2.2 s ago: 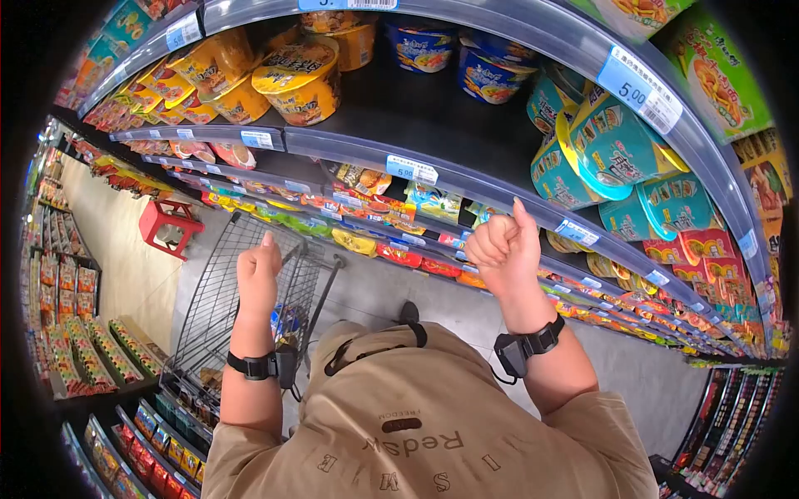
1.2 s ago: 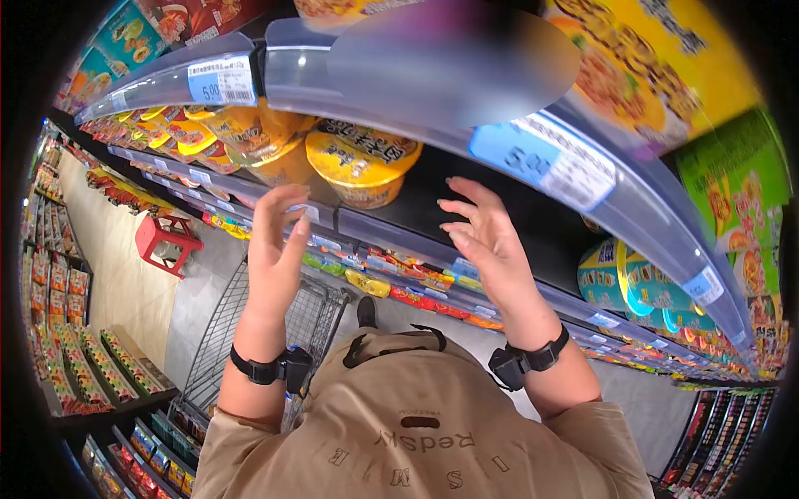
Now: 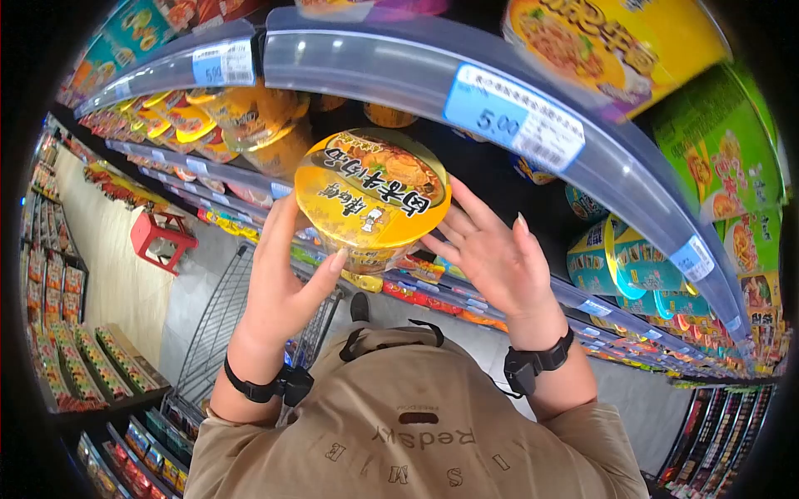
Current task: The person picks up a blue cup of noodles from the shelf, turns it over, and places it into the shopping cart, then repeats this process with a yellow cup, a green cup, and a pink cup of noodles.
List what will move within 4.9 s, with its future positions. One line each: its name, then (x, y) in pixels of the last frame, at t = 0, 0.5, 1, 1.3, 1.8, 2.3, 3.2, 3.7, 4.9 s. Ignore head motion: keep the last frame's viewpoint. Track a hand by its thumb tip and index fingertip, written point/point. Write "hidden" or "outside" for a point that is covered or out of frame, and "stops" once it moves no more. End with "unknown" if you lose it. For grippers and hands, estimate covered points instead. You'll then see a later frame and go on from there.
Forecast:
yellow noodle cup: (372, 200) (314, 335) (231, 400) (203, 430) (204, 424) (249, 374) (263, 375) stops
blue noodle cup: (251, 407) (251, 407) (251, 407) (251, 407) (251, 407) (251, 407) (256, 399) (262, 402) (205, 422)
left hand: (338, 255)/(309, 186) (306, 381)/(269, 338) (236, 440)/(203, 411) (210, 464)/(188, 443) (204, 454)/(189, 437) (234, 393)/(235, 380) (238, 396)/(238, 389) (252, 414)/(248, 406) (208, 451)/(178, 401)
right hand: (525, 210)/(441, 179) (421, 326)/(360, 301) (271, 420)/(252, 378) (223, 446)/(209, 414) (207, 431)/(207, 414) (242, 368)/(245, 361) (244, 357)/(248, 358) (264, 411)/(268, 411) (211, 423)/(209, 415)

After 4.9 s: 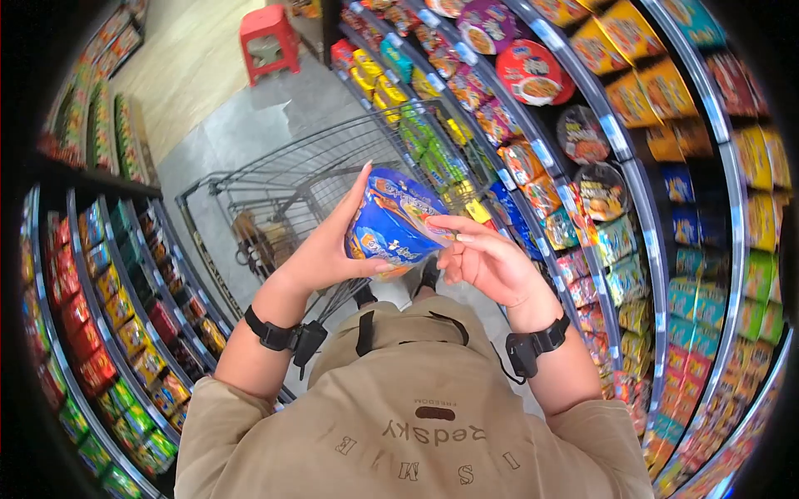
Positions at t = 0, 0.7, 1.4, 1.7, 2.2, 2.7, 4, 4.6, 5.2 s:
blue noodle cup: (395, 225) (604, 286) (660, 312) (681, 288) (685, 258) stops
left hand: (390, 270)/(371, 169) (600, 314)/(613, 238) (645, 329)/(662, 285) (662, 304)/(682, 267) (677, 263)/(688, 234) (670, 262)/(683, 240) (611, 270)/(627, 245) (497, 264)/(505, 226) (295, 265)/(281, 229)
right hand: (467, 229)/(433, 218) (614, 325)/(607, 309) (655, 353)/(661, 321) (674, 334)/(680, 305) (680, 292)/(691, 274) (679, 293)/(687, 277) (640, 344)/(634, 327) (618, 316)/(603, 298) (493, 261)/(472, 241)

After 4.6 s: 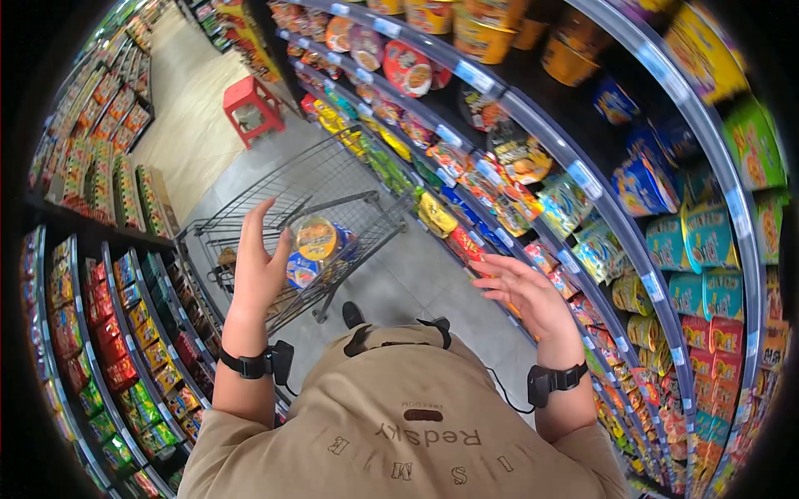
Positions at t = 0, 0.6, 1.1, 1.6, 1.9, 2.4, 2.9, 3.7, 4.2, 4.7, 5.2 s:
yellow noodle cup: (316, 238) (316, 238) (316, 238) (316, 238) (324, 245) (313, 240) (268, 228) (309, 250) (479, 262) (557, 221) (563, 111)
left hand: (284, 233)/(273, 200) (214, 267)/(205, 244) (232, 270)/(229, 249) (268, 254)/(267, 242) (299, 253)/(296, 247) (288, 234)/(285, 236) (237, 247)/(230, 206) (278, 271)/(283, 207) (466, 287)/(481, 207) (559, 247)/(551, 165) (569, 125)/(547, 68)
right hand: (506, 276)/(485, 257) (311, 237)/(310, 227) (300, 231)/(304, 226) (326, 217)/(332, 217) (325, 230)/(336, 230) (319, 224)/(331, 221) (274, 199)/(275, 211) (332, 242)/(326, 248) (533, 283)/(509, 277) (617, 292)/(601, 248) (621, 178)/(607, 138)

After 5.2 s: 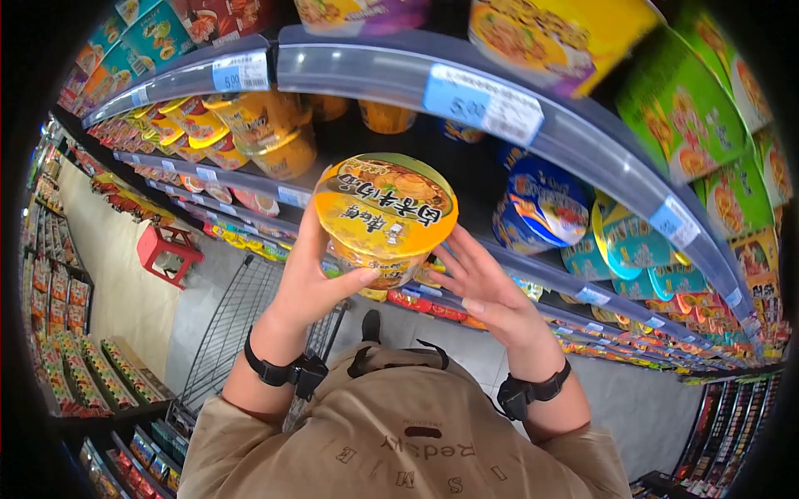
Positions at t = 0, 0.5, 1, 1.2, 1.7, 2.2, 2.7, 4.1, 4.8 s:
yellow noodle cup: (383, 218) (358, 150) (346, 154) (340, 151) (340, 138) stops
left hand: (378, 272)/(336, 182) (356, 190)/(340, 130) (345, 187)/(335, 139) (341, 186)/(328, 140) (336, 189)/(312, 138) (316, 268)/(287, 224) (286, 398)/(250, 375) (210, 454)/(195, 444) (255, 397)/(254, 391)
right hand: (468, 305)/(448, 222) (413, 210)/(426, 152) (403, 211)/(410, 161) (394, 206)/(405, 153) (398, 211)/(409, 153) (491, 311)/(471, 282) (483, 357)/(462, 347) (236, 414)/(237, 411) (275, 358)/(284, 353)

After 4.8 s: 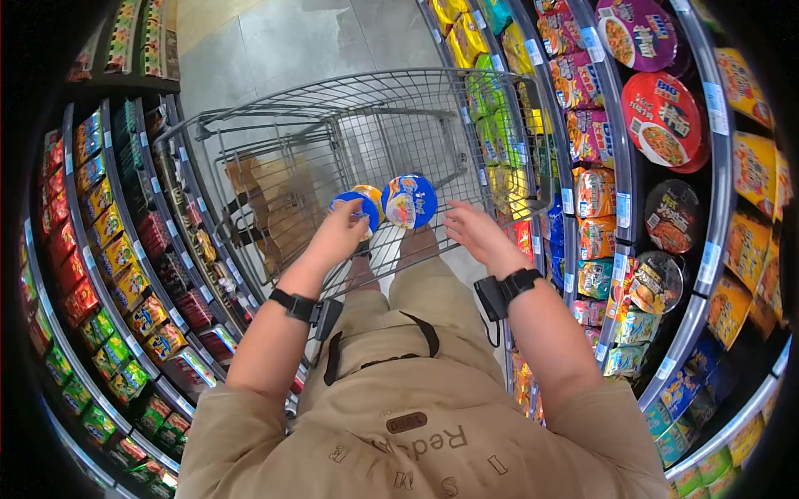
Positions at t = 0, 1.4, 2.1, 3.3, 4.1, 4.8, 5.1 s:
blue noodle cup: (409, 201) (371, 275) (481, 430) (642, 437) (705, 379) (701, 367) (700, 354)
left hand: (365, 221)/(360, 203) (317, 286)/(343, 227) (454, 467)/(515, 377) (621, 452)/(669, 417) (687, 388)/(720, 358) (688, 368)/(713, 344) (687, 365)/(719, 339)
right hand: (451, 211)/(449, 203) (442, 258)/(427, 269) (547, 443)/(529, 426) (622, 459)/(641, 429) (681, 415)/(700, 393) (686, 401)/(701, 381) (669, 415)/(688, 391)

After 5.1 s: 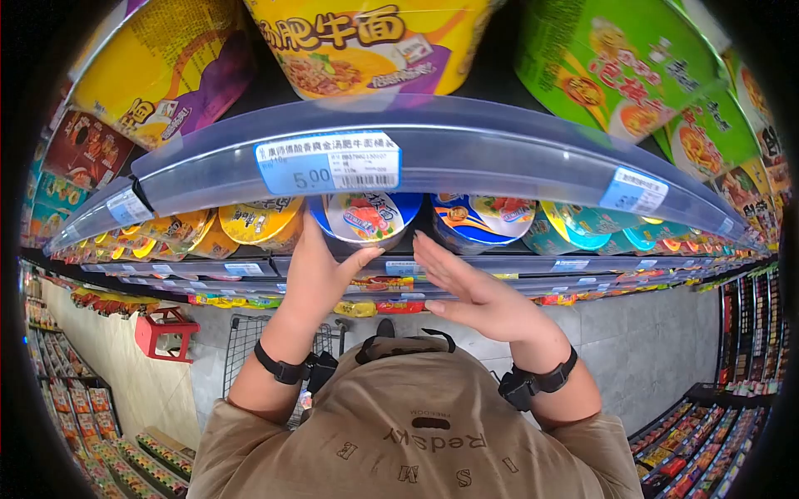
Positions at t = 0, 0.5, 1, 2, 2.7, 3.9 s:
blue noodle cup: (365, 221) (366, 202) stops
left hand: (374, 252)/(325, 196) (371, 292)/(330, 250) (350, 424)/(318, 402) outside outside/(271, 491) (295, 451)/(295, 447)
right hand: (430, 308)/(424, 234) (528, 375)/(509, 350) (504, 410)/(483, 402) outside/(289, 496) (287, 467)/(288, 464) (299, 438)/(304, 430)

